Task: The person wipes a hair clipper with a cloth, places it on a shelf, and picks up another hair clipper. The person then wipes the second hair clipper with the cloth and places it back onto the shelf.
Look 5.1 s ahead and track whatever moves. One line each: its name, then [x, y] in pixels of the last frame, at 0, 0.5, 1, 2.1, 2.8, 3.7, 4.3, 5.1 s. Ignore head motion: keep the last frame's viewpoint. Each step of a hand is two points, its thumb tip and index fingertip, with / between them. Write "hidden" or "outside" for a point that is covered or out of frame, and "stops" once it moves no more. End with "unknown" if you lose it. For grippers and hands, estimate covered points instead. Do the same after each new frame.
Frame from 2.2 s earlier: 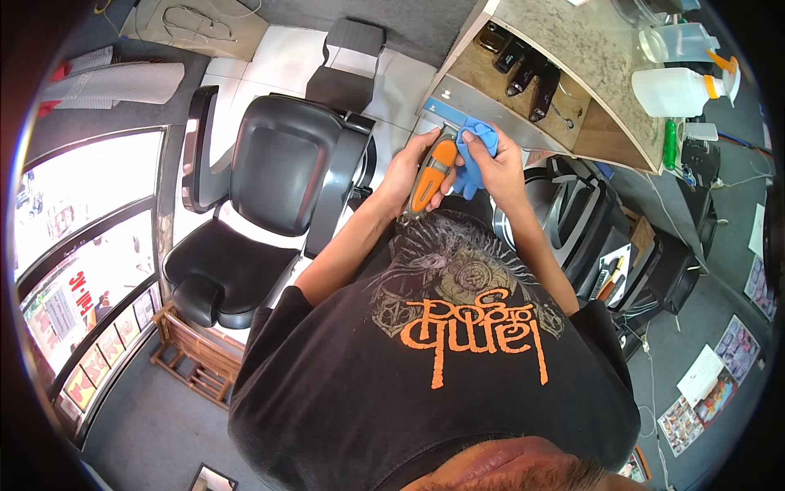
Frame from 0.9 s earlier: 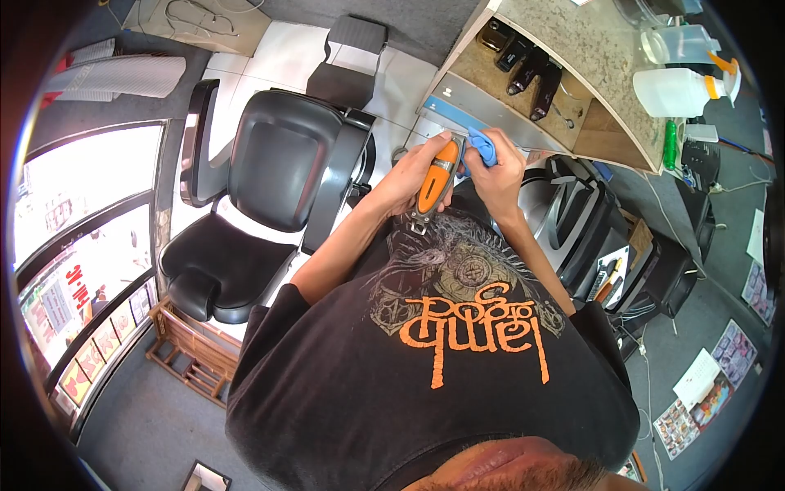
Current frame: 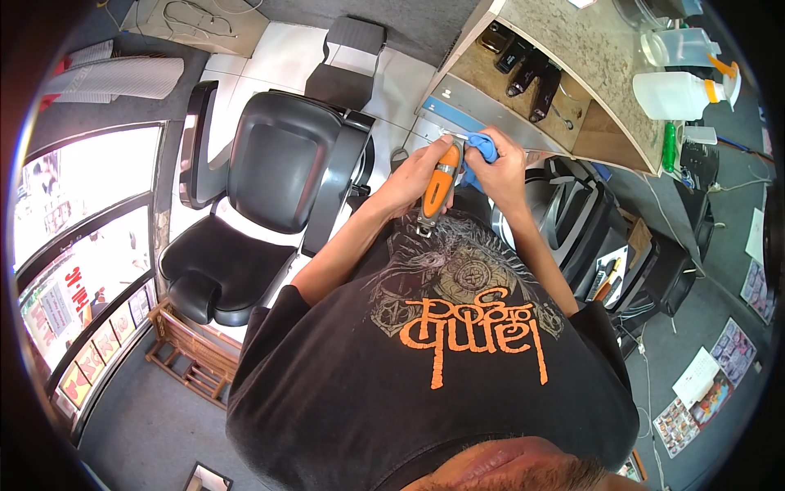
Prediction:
orange and gray hair clipper: [440, 179] [435, 172] [441, 176] [438, 140] [456, 138] [574, 194] [588, 221] [603, 248]
blue cloth: [481, 150] [489, 160] [472, 158] [478, 143] [498, 156] [588, 183] [599, 215] [627, 251]
left hand: [447, 135]/[460, 171] [434, 125]/[458, 161] [446, 130]/[460, 165] [457, 141]/[431, 130] [458, 103]/[477, 130] [586, 163]/[575, 166] [591, 207]/[593, 186] [609, 244]/[609, 215]
right hand: [470, 146]/[472, 142] [497, 126]/[495, 118] [472, 130]/[472, 129] [510, 117]/[480, 106] [529, 138]/[489, 124] [605, 171]/[583, 163] [627, 205]/[603, 183] [643, 243]/[619, 242]

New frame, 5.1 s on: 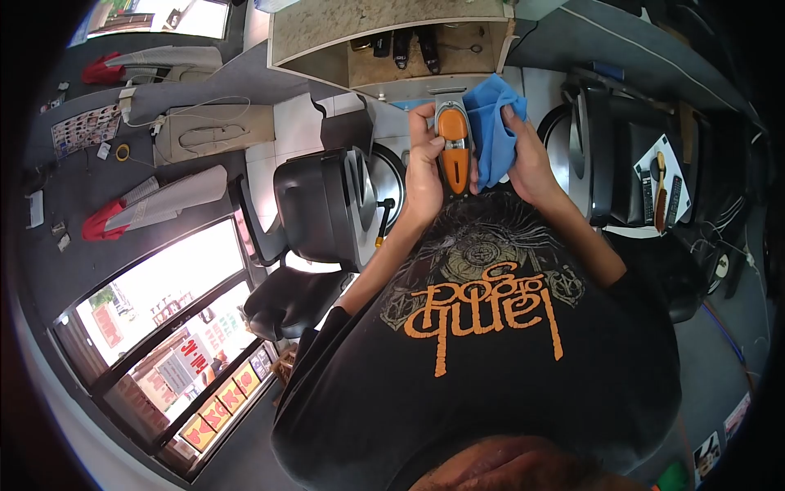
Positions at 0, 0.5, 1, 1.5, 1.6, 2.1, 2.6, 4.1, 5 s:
orange and gray hair clipper: [455, 145] [464, 143] [460, 135] [461, 130] [461, 129] [461, 130] [461, 133] [451, 148] [464, 144]
blue cloth: [493, 126] [500, 124] [496, 114] [495, 110] [494, 110] [493, 111] [493, 113] [473, 117] [489, 116]
left hand: [438, 137]/[445, 108] [449, 134]/[453, 107] [443, 122]/[450, 99] [446, 120]/[451, 99] [445, 120]/[451, 98] [445, 118]/[449, 100] [442, 111]/[454, 104] [432, 117]/[472, 141] [458, 140]/[466, 119]
right hand: [506, 103]/[476, 125] [509, 103]/[483, 125] [502, 92]/[479, 118] [497, 88]/[477, 115] [496, 89]/[477, 114] [493, 87]/[474, 113] [492, 90]/[475, 116] [458, 114]/[447, 118] [479, 96]/[468, 119]

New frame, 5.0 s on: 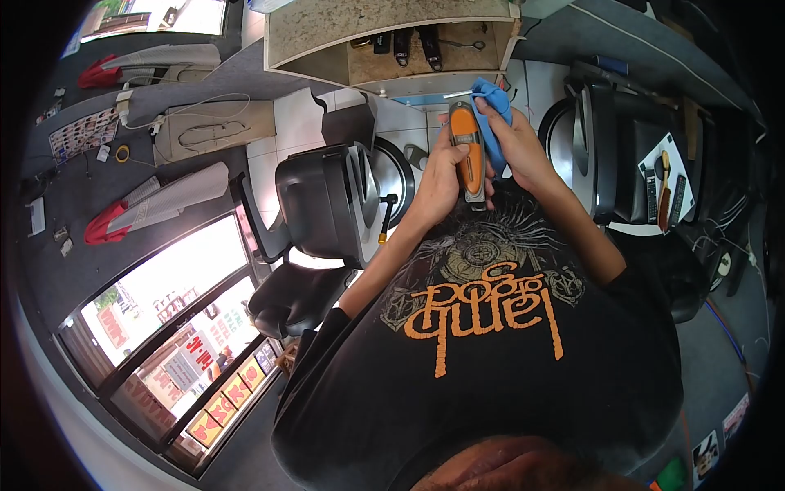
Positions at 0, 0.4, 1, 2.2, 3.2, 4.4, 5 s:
left hand: [461, 146]/[470, 123] [456, 141]/[469, 120] [454, 137]/[459, 117] [439, 128]/[457, 127] [432, 133]/[462, 122] [417, 120]/[465, 119] [407, 111]/[474, 103]
right hand: [483, 100]/[472, 123] [482, 97]/[472, 123] [498, 100]/[468, 98] [490, 124]/[469, 99] [483, 124]/[474, 113] [468, 107]/[468, 114] [521, 88]/[474, 97]

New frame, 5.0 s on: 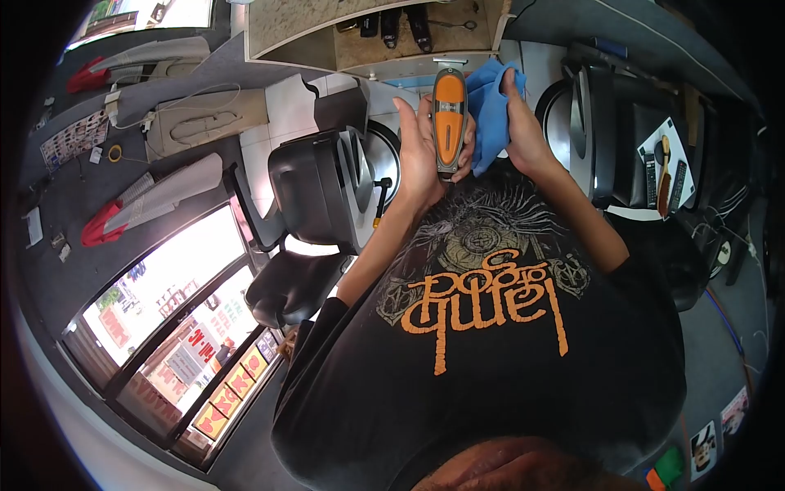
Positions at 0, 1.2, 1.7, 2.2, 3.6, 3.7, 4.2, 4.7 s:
orange and gray hair clipper: [449, 120] [466, 120] [452, 124] [433, 115] [380, 126] [375, 128] [373, 147] [367, 156]
blue cloth: [491, 113] [489, 106] [477, 110] [445, 129] [393, 143] [392, 145] [394, 152] [389, 158]
left hand: [391, 95]/[464, 84] [432, 106]/[458, 93] [408, 104]/[455, 102] [393, 122]/[433, 118] [350, 144]/[389, 130] [347, 146]/[385, 133] [357, 161]/[383, 141] [355, 170]/[378, 150]
right hand: [513, 68]/[463, 78] [486, 67]/[471, 96] [460, 94]/[461, 106] [427, 129]/[430, 101] [372, 145]/[388, 125] [370, 146]/[385, 131] [379, 125]/[383, 140] [371, 137]/[375, 145]

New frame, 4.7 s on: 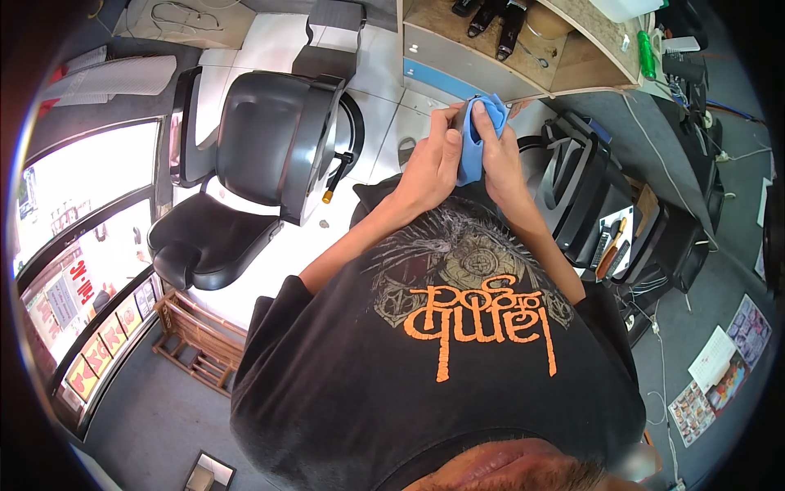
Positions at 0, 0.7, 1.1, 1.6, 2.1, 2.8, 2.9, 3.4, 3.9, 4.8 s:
orange and gray hair clipper: [460, 119] [469, 127] [461, 141] [456, 141] [456, 139] [453, 132] [456, 136] [445, 132] [438, 125] [426, 134]
left hand: [453, 126]/[460, 120] [461, 135]/[462, 121] [441, 127]/[458, 121] [434, 124]/[455, 126] [436, 118]/[457, 120] [436, 114]/[457, 114] [435, 111]/[458, 114] [425, 103]/[458, 123] [419, 99]/[452, 112] [406, 95]/[450, 120]
right hand: [481, 105]/[459, 112] [493, 114]/[469, 113] [495, 114]/[468, 121] [489, 111]/[464, 121] [489, 107]/[466, 119] [480, 104]/[461, 113] [490, 105]/[467, 114] [480, 104]/[457, 113] [468, 112]/[468, 87] [514, 102]/[473, 88]

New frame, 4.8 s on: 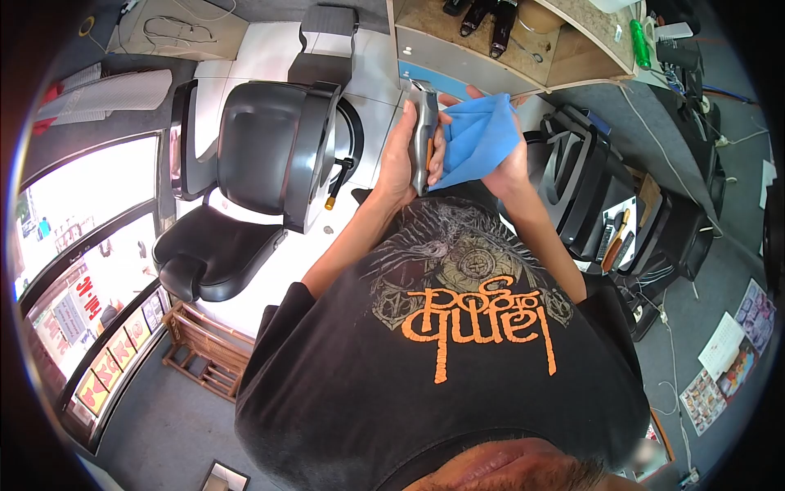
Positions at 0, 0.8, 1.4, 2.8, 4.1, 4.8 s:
orange and gray hair clipper: [423, 137] [433, 138] [433, 144] [427, 134] [432, 138] [437, 116]
blue cloth: [478, 137] [464, 136] [454, 140] [471, 149] [456, 154] [451, 141]
left hand: [401, 100]/[446, 122] [417, 99]/[449, 130] [420, 100]/[451, 139] [416, 99]/[439, 112] [427, 107]/[438, 106] [433, 104]/[441, 103]
right hand: [510, 100]/[467, 88] [471, 95]/[441, 103] [446, 109]/[436, 131] [494, 105]/[457, 109] [465, 114]/[442, 123] [444, 118]/[444, 104]

